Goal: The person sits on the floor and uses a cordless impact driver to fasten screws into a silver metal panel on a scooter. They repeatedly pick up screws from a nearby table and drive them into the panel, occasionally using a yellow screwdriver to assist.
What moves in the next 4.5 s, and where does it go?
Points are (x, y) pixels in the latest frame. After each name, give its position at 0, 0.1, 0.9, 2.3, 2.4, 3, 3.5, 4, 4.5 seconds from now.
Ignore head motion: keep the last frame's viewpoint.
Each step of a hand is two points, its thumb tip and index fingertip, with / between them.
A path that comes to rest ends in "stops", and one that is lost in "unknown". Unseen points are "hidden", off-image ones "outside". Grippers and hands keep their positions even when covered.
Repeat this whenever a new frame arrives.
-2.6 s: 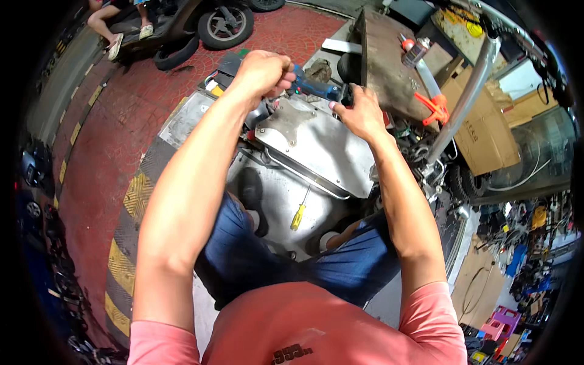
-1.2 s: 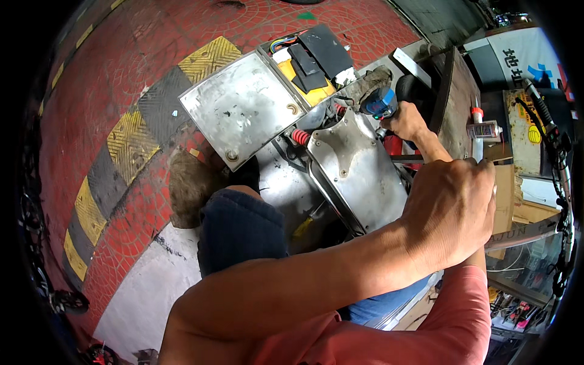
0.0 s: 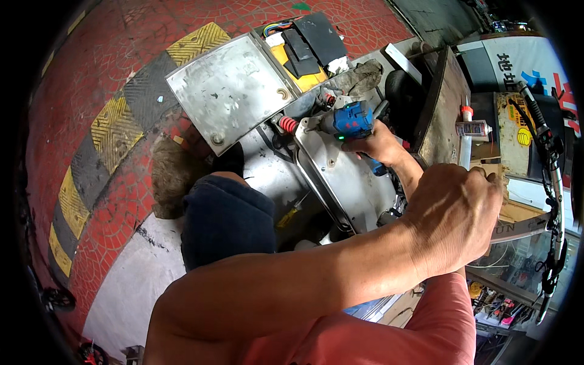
blue cordless impact driver: (350, 122) (350, 123) (339, 121) (336, 121) (335, 120) (333, 119) (332, 123) (346, 108) (370, 138)
left hand: (484, 218)/(471, 210) (483, 217)/(472, 208) (479, 240)/(474, 220) (468, 236)/(463, 221) (461, 210)/(453, 198) (349, 107)/(319, 121) (355, 111)/(330, 117) (351, 73)/(321, 88) (397, 125)/(378, 131)
right hand: (348, 147)/(353, 145) (345, 148)/(350, 147) (344, 148)/(337, 132) (349, 141)/(346, 129) (347, 142)/(343, 129) (340, 139)/(346, 122) (341, 138)/(350, 127) (356, 130)/(362, 118) (380, 155)/(392, 137)

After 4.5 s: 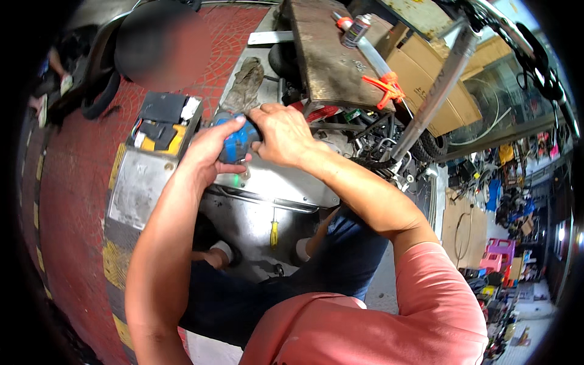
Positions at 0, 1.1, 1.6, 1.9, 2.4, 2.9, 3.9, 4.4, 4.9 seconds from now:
blue cordless impact driver: (237, 140) (235, 115) (216, 108) (207, 115) (211, 113) (214, 113) (227, 110) (232, 133) (277, 122)
small silver screw: hidden hidden (244, 185) (237, 187) (239, 188) (238, 188) (236, 182) (228, 190) (228, 190)
left hand: (239, 113)/(243, 127) (233, 132)/(224, 119) (221, 116)/(205, 103) (207, 123)/(197, 114) (211, 121)/(207, 119) (213, 122)/(207, 120) (232, 120)/(213, 106) (232, 123)/(215, 125) (247, 110)/(234, 128)
right hand: (258, 142)/(257, 119) (344, 58)/(348, 57) (259, 182)/(252, 182) (251, 179)/(248, 181) (249, 177)/(250, 179) (250, 178)/(250, 179) (250, 181)/(251, 180) (266, 167)/(266, 156) (274, 153)/(275, 135)

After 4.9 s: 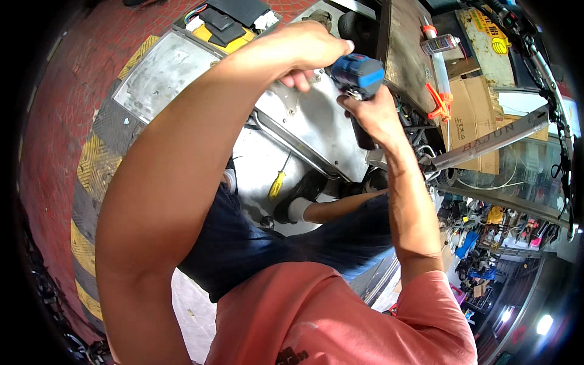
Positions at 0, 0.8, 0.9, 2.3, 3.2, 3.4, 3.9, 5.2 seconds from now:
blue cordless impact driver: (357, 78) (324, 111) (324, 111) (318, 109) (308, 114) (308, 111) stops
left hand: (349, 50)/(317, 59) (336, 75)/(314, 72) (332, 69)/(314, 71) (317, 73)/(290, 68) (321, 97)/(305, 88) (310, 95)/(300, 88) (312, 98)/(300, 89) (318, 93)/(298, 87)
right hand: (341, 104)/(346, 88) (324, 140)/(325, 133) (323, 140)/(324, 133) (326, 134)/(328, 128) (322, 130)/(331, 123) (317, 128)/(329, 123) (323, 126)/(330, 115) (312, 131)/(330, 113)

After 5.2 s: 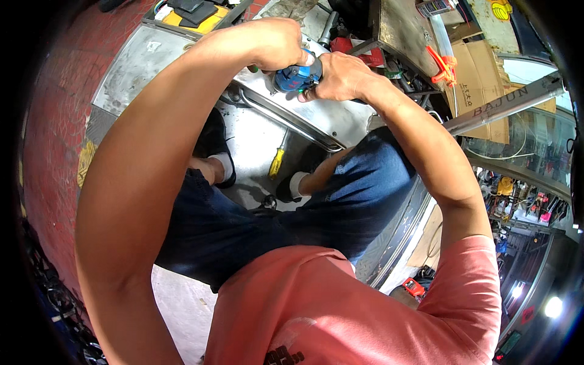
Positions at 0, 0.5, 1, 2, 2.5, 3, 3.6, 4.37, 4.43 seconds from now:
left hand: (306, 61)/(285, 57) (307, 67)/(285, 62) (300, 71)/(279, 62) (304, 72)/(281, 62) (300, 72)/(276, 68) (300, 74)/(280, 65) (302, 71)/(282, 61) (297, 72)/(272, 72) (295, 74)/(270, 76)
right hand: (305, 102)/(325, 82) (318, 99)/(322, 82) (315, 106)/(316, 85) (319, 99)/(322, 85) (314, 95)/(320, 88) (313, 96)/(316, 82) (313, 92)/(318, 82) stops

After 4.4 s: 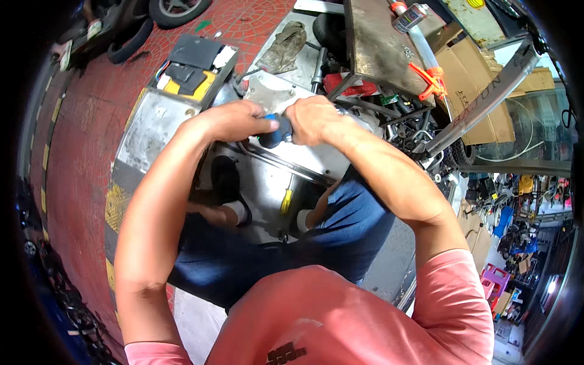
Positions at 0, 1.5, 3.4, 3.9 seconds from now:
blue cordless impact driver: (275, 130) (423, 115) (387, 124) (396, 120)
small silver screw: hidden hidden (333, 52) (348, 76)
left hand: (275, 127)/(258, 130) (276, 38)/(275, 41) (328, 45)/(332, 48) (339, 68)/(353, 76)
right hand: (300, 134)/(304, 125) (390, 116)/(400, 112) (375, 139)/(383, 135) (372, 134)/(378, 122)

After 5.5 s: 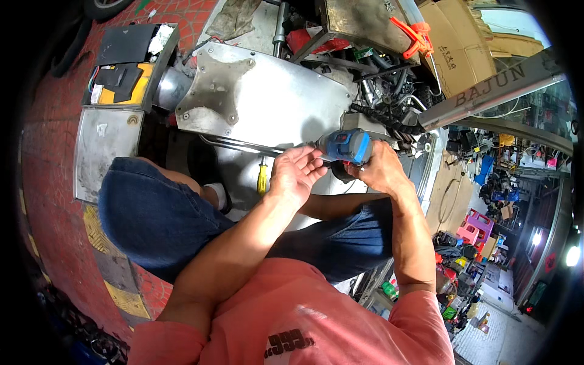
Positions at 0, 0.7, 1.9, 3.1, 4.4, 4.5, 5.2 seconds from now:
blue cordless impact driver: (345, 147) (353, 140) (324, 144) (334, 139) (320, 151) stops
small silver screw: (308, 146) (318, 137) hidden hidden hidden hidden hidden
left hand: (301, 149)/(312, 149) (331, 153)/(326, 140) (298, 154)/(294, 145) (339, 48)/(336, 46) (377, 6)/(383, 5) stops
right hand: (350, 168)/(358, 156) (356, 164)/(359, 149) (339, 167)/(349, 160) (347, 164)/(353, 156) (341, 165)/(342, 158) stops

